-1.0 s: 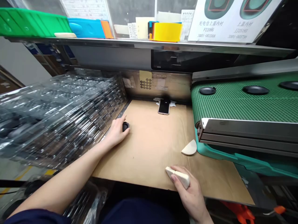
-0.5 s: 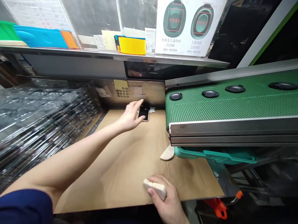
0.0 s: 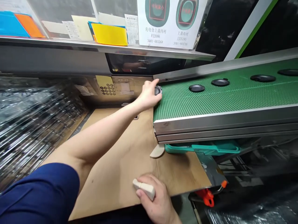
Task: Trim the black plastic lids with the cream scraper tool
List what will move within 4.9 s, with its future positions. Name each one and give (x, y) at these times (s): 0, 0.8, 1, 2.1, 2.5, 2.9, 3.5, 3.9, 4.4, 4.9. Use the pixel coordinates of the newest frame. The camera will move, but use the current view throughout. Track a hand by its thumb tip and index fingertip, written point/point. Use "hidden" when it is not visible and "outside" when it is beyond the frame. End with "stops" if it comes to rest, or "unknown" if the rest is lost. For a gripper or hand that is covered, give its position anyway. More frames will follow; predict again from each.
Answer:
cream scraper tool: (144, 188) outside outside outside outside outside (108, 220) outside outside outside
black oval plastic lid: (157, 91) (105, 193) (95, 198) (90, 210) (88, 211) outside (88, 208) (89, 207) (90, 209) (97, 213)
left hand: (160, 98)/(159, 83) (107, 180)/(122, 175) (97, 183)/(112, 176) (78, 185)/(106, 192) (79, 182)/(97, 195) (81, 187)/(103, 203) (89, 188)/(94, 195) (92, 190)/(103, 185) (90, 186)/(105, 192) (99, 194)/(117, 184)
right hand: (139, 192)/(137, 184) outside/(92, 221) outside outside outside outside outside/(91, 213) outside/(95, 213) outside outside/(87, 223)

